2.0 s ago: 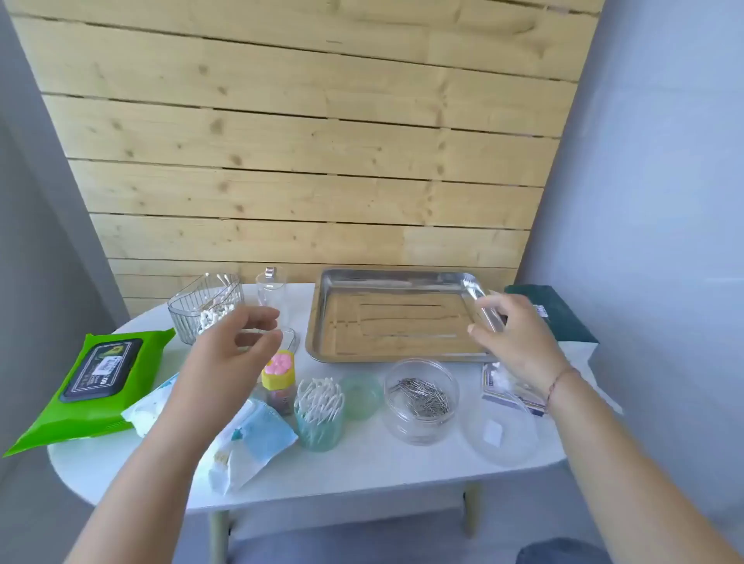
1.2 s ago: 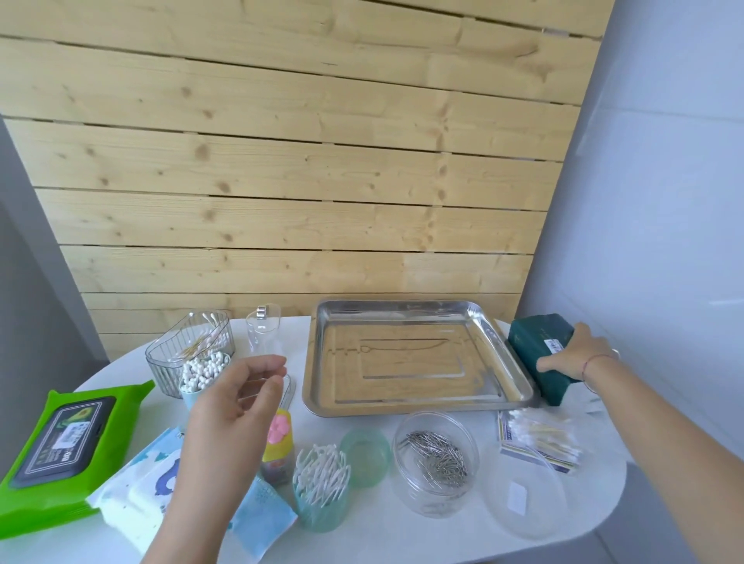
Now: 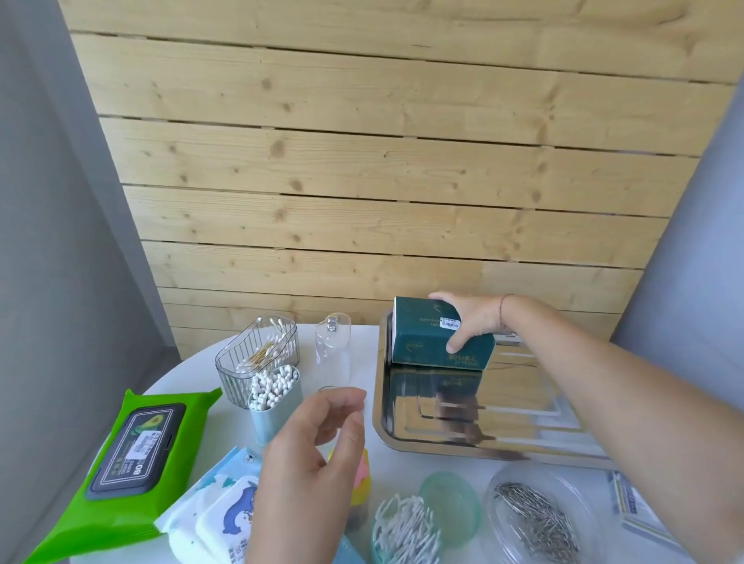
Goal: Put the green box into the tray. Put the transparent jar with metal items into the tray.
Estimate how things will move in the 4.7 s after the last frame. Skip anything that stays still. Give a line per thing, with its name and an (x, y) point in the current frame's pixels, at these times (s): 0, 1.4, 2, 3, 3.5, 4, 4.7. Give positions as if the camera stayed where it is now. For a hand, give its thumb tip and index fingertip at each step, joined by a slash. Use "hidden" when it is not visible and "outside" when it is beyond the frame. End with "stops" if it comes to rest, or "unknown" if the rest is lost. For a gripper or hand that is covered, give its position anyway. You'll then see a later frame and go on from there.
transparent jar with metal items: (542, 521) (542, 521) (542, 521) (542, 521) (536, 547) (540, 523) (583, 562)
round transparent jar lid: outside outside outside outside (533, 491) (538, 477) (584, 507)
left hand: (358, 409)/(371, 399) outside/(395, 445) outside outside outside outside (520, 503)/(591, 491)
right hand: (448, 353)/(428, 299) outside/(512, 448) outside outside/(683, 521) outside/(488, 432) outside/(500, 430) outside/(521, 439)

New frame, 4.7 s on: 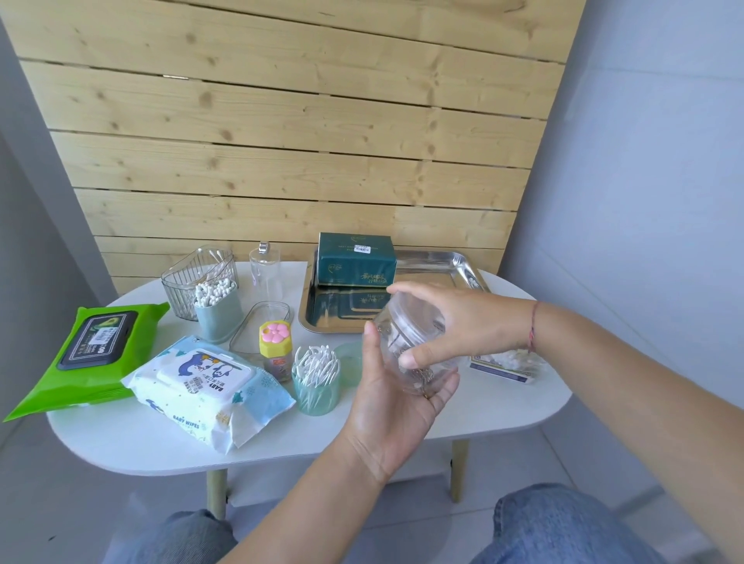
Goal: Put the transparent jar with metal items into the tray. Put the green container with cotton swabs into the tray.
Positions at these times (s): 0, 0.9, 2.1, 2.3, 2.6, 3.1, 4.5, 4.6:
transparent jar with metal items: (416, 349) (414, 346) (429, 371) (416, 343) (401, 329) (447, 268) stops
round transparent jar lid: (421, 322) (422, 319) (435, 343) (417, 315) (404, 302) (446, 247) (442, 257) (442, 257)
left hand: (377, 316)/(430, 318) (375, 312)/(433, 325) (419, 310)/(487, 350) (379, 304)/(448, 313) (373, 305)/(424, 299) (410, 327)/(439, 336) (422, 348)/(436, 344) (425, 363)/(439, 360)
right hand: (400, 359)/(383, 285) (407, 376)/(378, 282) (434, 401)/(375, 319) (390, 343)/(374, 278) (373, 305)/(378, 259) (421, 256)/(451, 231) (523, 344)/(502, 301) (492, 332)/(477, 299)

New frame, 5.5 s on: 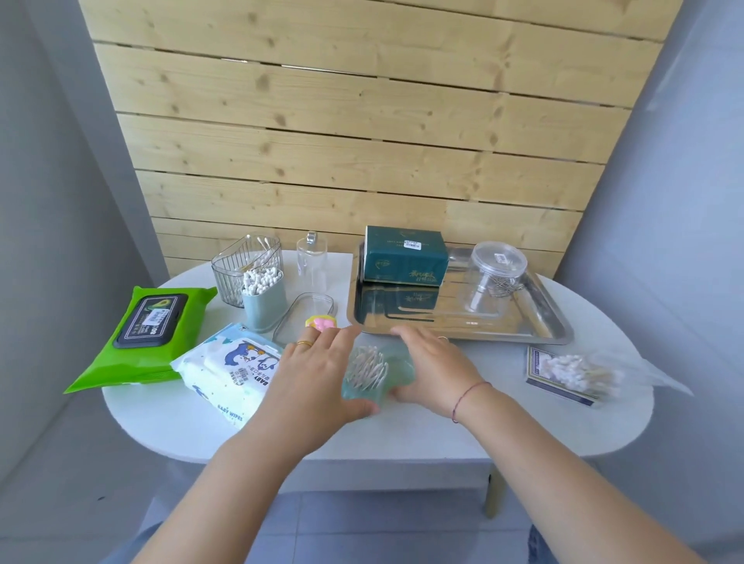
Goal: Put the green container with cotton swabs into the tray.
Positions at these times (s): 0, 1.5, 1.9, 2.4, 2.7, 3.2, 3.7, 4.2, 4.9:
green container with cotton swabs: (365, 377) (420, 360) (427, 363) (439, 339) (440, 340) (448, 351) (441, 352) (433, 337) (437, 326)
translucent green lid: (399, 367) (434, 336) (439, 330) (446, 297) (448, 295) (465, 324) (449, 322) (439, 313) (446, 294)
left hand: (386, 394)/(365, 312) (447, 375)/(433, 330) (456, 369)/(438, 327) (436, 318)/(463, 312) (434, 317)/(466, 311) (476, 384)/(471, 334) (469, 370)/(465, 328) (460, 348)/(447, 307) (468, 349)/(433, 299)
right hand: (387, 384)/(388, 325) (429, 364)/(408, 304) (435, 359)/(417, 301) (465, 305)/(433, 272) (469, 304)/(430, 270) (459, 337)/(431, 300) (440, 331)/(412, 300) (422, 319)/(402, 290) (424, 312)/(420, 263)

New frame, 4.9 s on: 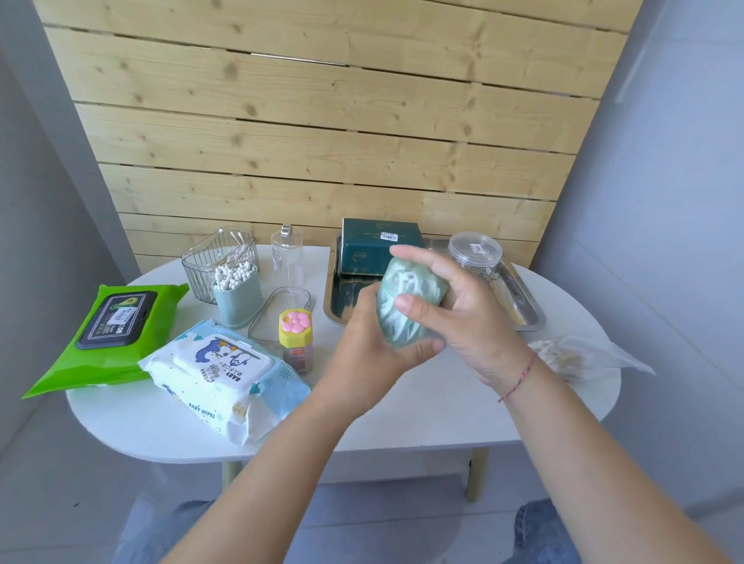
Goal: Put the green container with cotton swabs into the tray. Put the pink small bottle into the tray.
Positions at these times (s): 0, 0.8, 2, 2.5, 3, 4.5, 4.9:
green container with cotton swabs: (407, 315) (391, 311) (494, 277) stops
translucent green lid: (414, 283) (395, 286) (501, 257) (502, 268) stops
small pink bottle with yellow cap: (296, 338) (296, 338) (296, 338) (296, 338) (296, 338) (516, 287) (512, 295)
left hand: (440, 337)/(405, 289) (409, 317)/(389, 295) (478, 284)/(482, 265) (483, 296)/(491, 276) (300, 308)/(329, 292) (502, 308)/(518, 299) (502, 310)/(508, 307)
right hand: (394, 301)/(390, 253) (371, 304)/(375, 255) (489, 278)/(503, 244) (497, 289)/(515, 251) (343, 333)/(343, 290) (494, 292)/(526, 276) (497, 297)/(520, 296)

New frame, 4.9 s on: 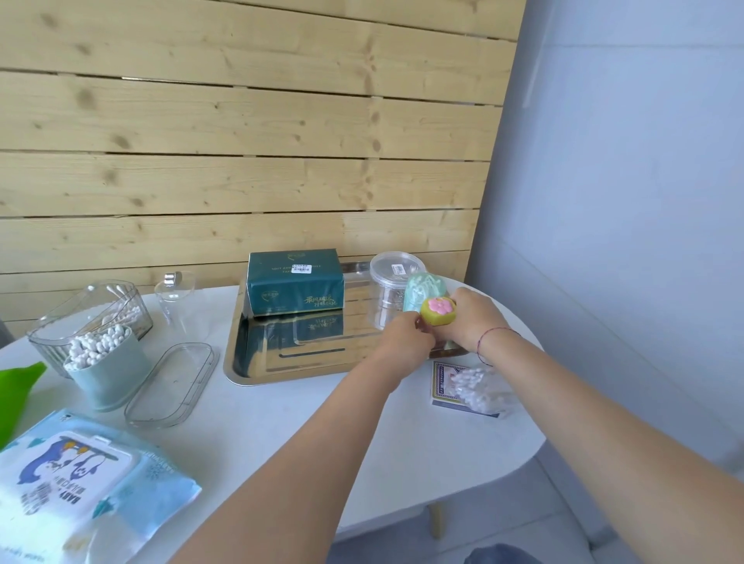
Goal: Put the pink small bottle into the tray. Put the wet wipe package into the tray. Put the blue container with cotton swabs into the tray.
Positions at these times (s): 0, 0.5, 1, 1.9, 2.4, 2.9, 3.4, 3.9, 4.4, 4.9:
white and blue wet wipe package: (79, 486) (79, 486) (79, 486) (122, 481) (213, 420) (308, 324) (306, 321) (294, 327) stops
flat clear oblong lid: (171, 384) (171, 384) (171, 384) (171, 384) (171, 384) (171, 384) (171, 384) (171, 384) (171, 384) (185, 389)
left hand: (427, 337)/(435, 332) (395, 340)/(398, 313) outside (115, 476)/(64, 463) (157, 417)/(152, 417) (274, 317)/(267, 320) (265, 334)/(276, 316) (69, 339)/(72, 302) (127, 377)/(90, 371) (133, 390)/(107, 397)
right hand: (422, 322)/(446, 318) (447, 322)/(461, 285) (152, 440)/(171, 445) (185, 490)/(187, 455) (284, 393)/(264, 367) (355, 316)/(353, 305) (347, 326)/(341, 314) (263, 312)/(258, 282) (154, 409)/(153, 372) (178, 437)/(155, 410)

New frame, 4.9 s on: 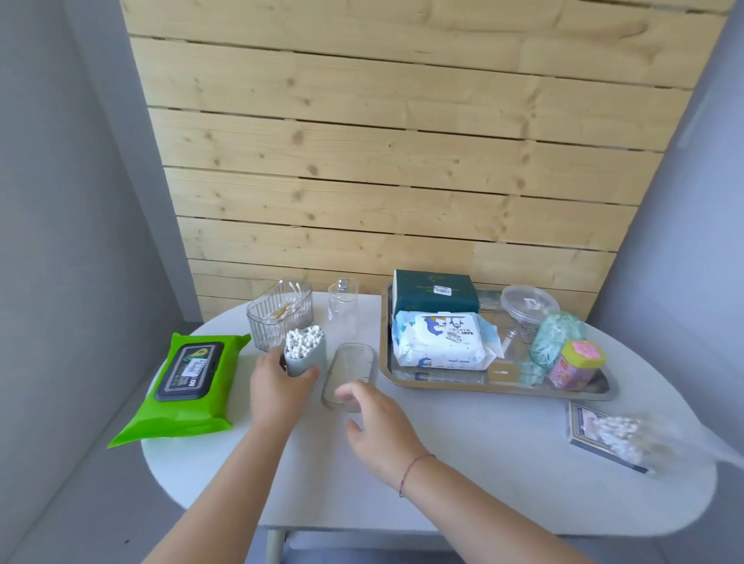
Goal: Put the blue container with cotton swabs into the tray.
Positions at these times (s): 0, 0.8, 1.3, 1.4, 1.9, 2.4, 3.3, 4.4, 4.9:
blue container with cotton swabs: (305, 352) (296, 373) (306, 358) (304, 356) (339, 353) (387, 367) (391, 366) (431, 332) (535, 313)
tall clear cover with metal knob: (343, 303) (343, 303) (343, 303) (342, 305) (390, 272) (410, 307) (400, 311) (434, 309) (543, 290)
flat clear oblong lid: (348, 377) (354, 407) (362, 415) stops
left hand: (316, 369)/(298, 370) (313, 387)/(289, 369) (319, 370)/(299, 352) (316, 372)/(301, 354) (357, 373)/(335, 344) (405, 389)/(386, 356) (405, 380)/(392, 354) (449, 345)/(437, 309) (521, 320)/(538, 306)
right hand: (353, 415)/(335, 389) (365, 402)/(351, 390) (334, 312)/(340, 262) (331, 313)/(334, 269) (378, 242)/(392, 236) (396, 269)/(405, 279) (369, 288)/(401, 275) (415, 334)/(443, 282) (541, 306)/(548, 258)

